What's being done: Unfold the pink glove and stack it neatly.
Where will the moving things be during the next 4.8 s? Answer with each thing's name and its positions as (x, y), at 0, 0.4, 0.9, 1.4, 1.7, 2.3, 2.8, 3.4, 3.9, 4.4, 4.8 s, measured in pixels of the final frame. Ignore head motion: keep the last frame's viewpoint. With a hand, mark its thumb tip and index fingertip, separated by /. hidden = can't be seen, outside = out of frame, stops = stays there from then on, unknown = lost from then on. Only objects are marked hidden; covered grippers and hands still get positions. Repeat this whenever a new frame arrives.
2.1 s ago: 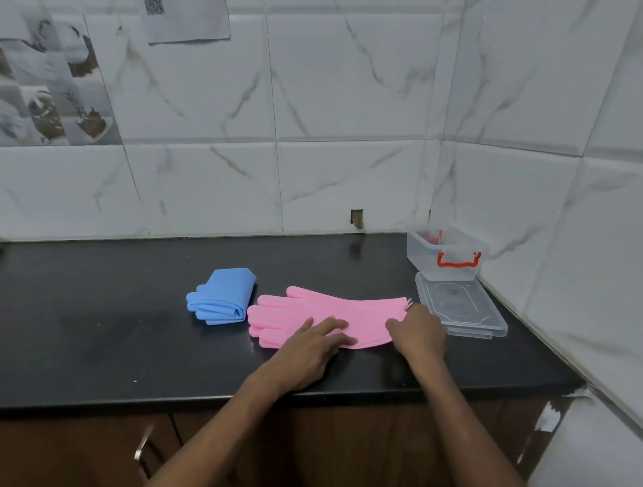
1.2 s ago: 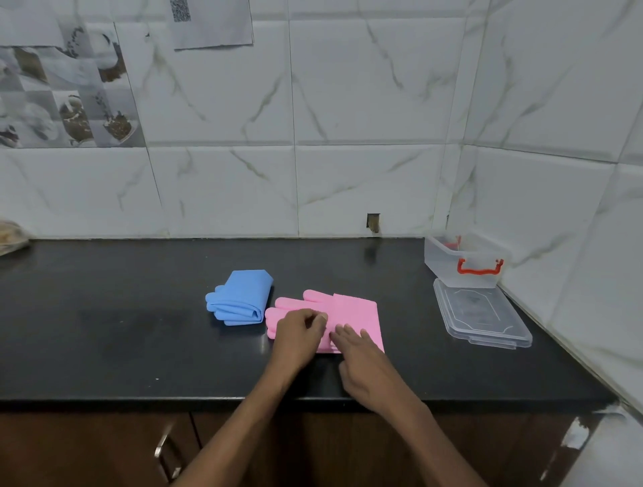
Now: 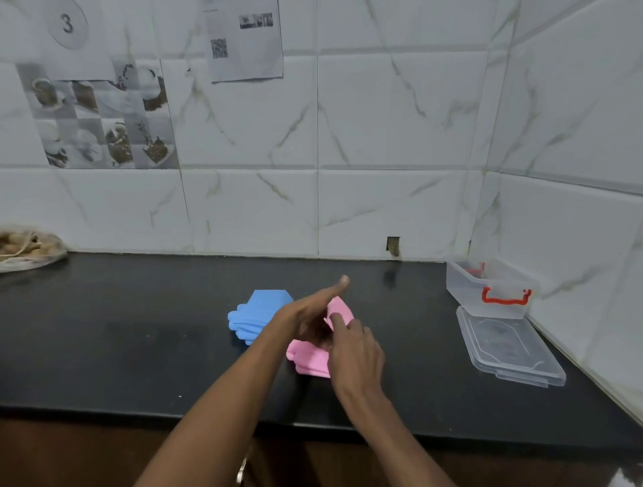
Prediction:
pink rubber gloves: (320, 346) (321, 334) (322, 342) (322, 333) (333, 323) (323, 323) (333, 322) (265, 291) (265, 301) (268, 300) (265, 296)
left hand: (353, 280)/(348, 327) (324, 317)/(321, 326) (302, 329)/(308, 307) (307, 322)/(308, 307) (324, 317)/(281, 301) (324, 304)/(313, 303) (340, 322)/(334, 316) (266, 289)/(262, 290) (258, 298)/(231, 281) (267, 339)/(285, 294) (259, 328)/(279, 295)
right hand: (341, 333)/(336, 308) (299, 363)/(319, 321) (354, 333)/(354, 333) (308, 329)/(329, 324) (329, 319)/(339, 307) (318, 305)/(334, 307) (325, 308)/(344, 303) (340, 334)/(362, 321) (354, 347)/(362, 326) (354, 347)/(352, 330) (357, 349)/(350, 340)

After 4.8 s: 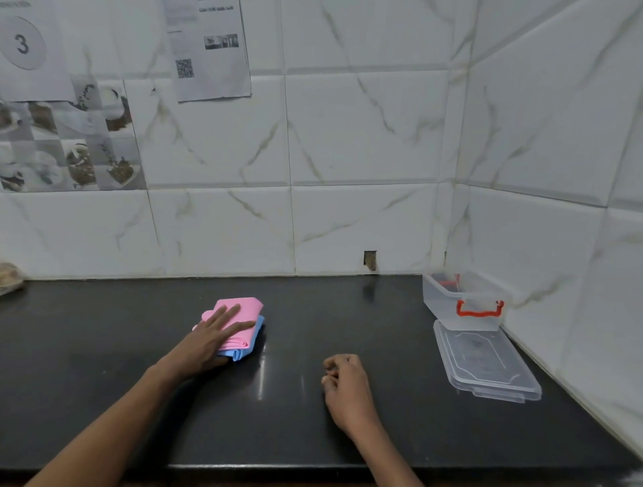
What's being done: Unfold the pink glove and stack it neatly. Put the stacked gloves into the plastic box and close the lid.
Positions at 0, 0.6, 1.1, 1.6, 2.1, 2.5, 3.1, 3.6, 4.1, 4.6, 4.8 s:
pink rubber gloves: (234, 321) (228, 321) (228, 321) (228, 321) (228, 321) (228, 321) (231, 317) (235, 316) (242, 297) (307, 288) (330, 296)
clear plastic box with red latches: (464, 300) (464, 300) (465, 296) (383, 290) (331, 341) (334, 348) stops
left hand: (229, 357)/(250, 320) (254, 335)/(251, 304) (327, 359)/(324, 353) (318, 275)/(325, 297) (283, 321)/(282, 331) (287, 323)/(288, 343) (268, 336)/(234, 334) (248, 330)/(228, 327) (216, 304)/(221, 302) (283, 286)/(293, 280) (313, 301)/(324, 291)
right hand: (331, 375)/(324, 365) (362, 334)/(364, 326) (445, 304)/(441, 296) (415, 299)/(414, 304) (367, 346)/(368, 346) (367, 362)/(369, 355) (410, 334)/(413, 322) (400, 342)/(406, 330) (406, 340)/(417, 331) (374, 264)/(372, 261) (355, 274)/(347, 277)

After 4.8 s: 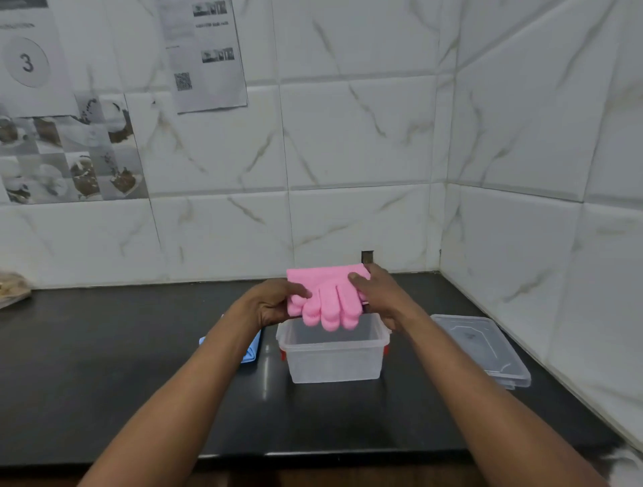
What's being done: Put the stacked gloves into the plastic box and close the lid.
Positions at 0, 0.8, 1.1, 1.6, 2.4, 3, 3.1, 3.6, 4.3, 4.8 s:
pink rubber gloves: (328, 294) (333, 345) (337, 350) (333, 351) (333, 352) (331, 352) (331, 353) (335, 358) stops
folded blue rubber gloves: (249, 346) (249, 346) (249, 346) (249, 346) (249, 346) (219, 330) (221, 330) (223, 329) (289, 273) (314, 285)
left hand: (311, 299)/(322, 290) (310, 334)/(312, 343) (311, 315)/(314, 313) (323, 336)/(327, 334) (258, 290)/(262, 295) (250, 357)/(238, 350) (247, 351)/(242, 344) (221, 346)/(229, 345) (266, 283)/(285, 268) (286, 295)/(299, 256)
right hand: (351, 273)/(343, 276) (355, 331)/(355, 335) (356, 334)/(357, 341) (339, 333)/(342, 330) (346, 337)/(343, 337) (345, 336)/(342, 334) (344, 338)/(341, 336) (326, 316)/(330, 309) (343, 239)/(315, 278) (326, 285)/(326, 279)

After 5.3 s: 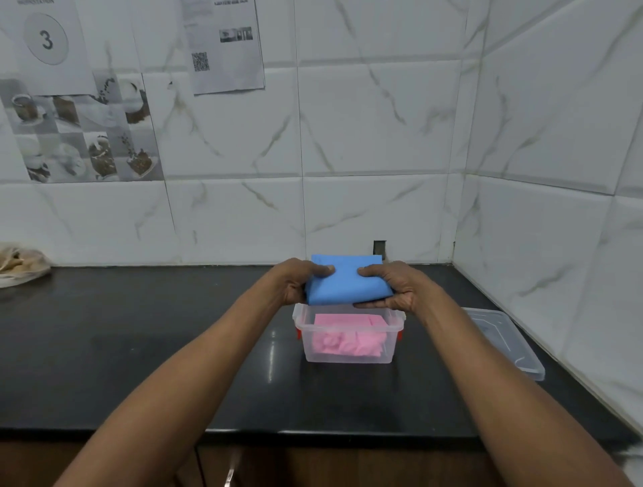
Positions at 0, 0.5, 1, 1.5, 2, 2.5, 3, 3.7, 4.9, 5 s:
folded blue rubber gloves: (348, 280) (349, 313) (348, 318) (350, 323) stops
clear plastic lid: (502, 341) (502, 341) (502, 341) (502, 341) (502, 341) (482, 341) (484, 339) (394, 272) (347, 307) (348, 306)
left hand: (336, 272)/(331, 276) (338, 308)/(327, 311) (337, 304)/(328, 286) (336, 328)/(346, 311) (333, 319)/(337, 304) (356, 295)/(365, 292) (459, 341)/(452, 332) (355, 284)/(364, 277) (302, 283)/(299, 299) (301, 285)/(300, 299)
right hand: (353, 276)/(358, 275) (365, 306)/(366, 307) (358, 314)/(370, 307) (364, 326)/(357, 305) (368, 313)/(363, 290) (490, 362)/(506, 346) (523, 348)/(529, 348) (438, 266)/(447, 264) (380, 286)/(382, 281) (383, 287)/(383, 280)

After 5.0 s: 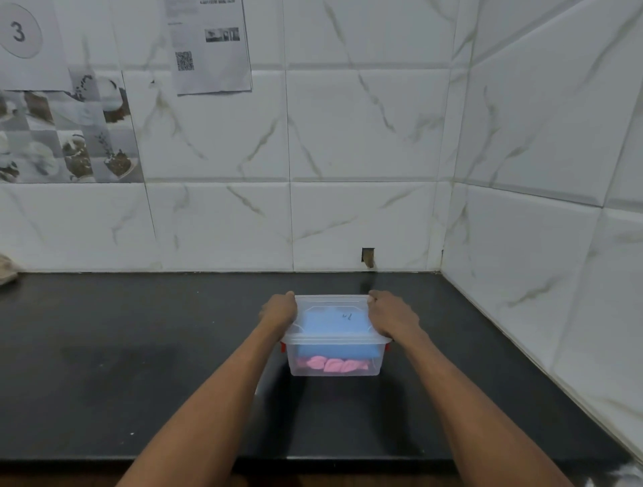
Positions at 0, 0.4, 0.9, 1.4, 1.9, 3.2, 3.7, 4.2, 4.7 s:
pink rubber gloves: (335, 365) (335, 365) (335, 365) (335, 365) (335, 365) (335, 365) (335, 363) (325, 311) (323, 285)
folded blue rubber gloves: (336, 332) (336, 332) (336, 332) (336, 332) (336, 332) (336, 332) (334, 331) (324, 288) (324, 262)
clear plastic box with red latches: (336, 347) (336, 347) (336, 347) (336, 347) (336, 347) (336, 347) (334, 345) (324, 297) (324, 268)
clear plastic lid: (335, 317) (336, 320) (334, 320) (333, 319) (333, 319) (336, 319) (334, 316) (324, 278) (323, 253)
left hand: (285, 295)/(285, 309) (324, 292)/(318, 287) (343, 308)/(341, 293) (344, 308)/(334, 289) (288, 311)/(278, 318) (293, 298)/(283, 303) (306, 343)/(302, 321) (287, 304)/(298, 285) (299, 278)/(309, 261)
right hand: (371, 297)/(371, 290) (375, 300)/(373, 288) (379, 299)/(385, 318) (376, 302)/(381, 307) (373, 310)/(376, 307) (379, 291)/(379, 308) (368, 331)/(372, 319) (353, 287)/(355, 281) (349, 264)/(350, 259)

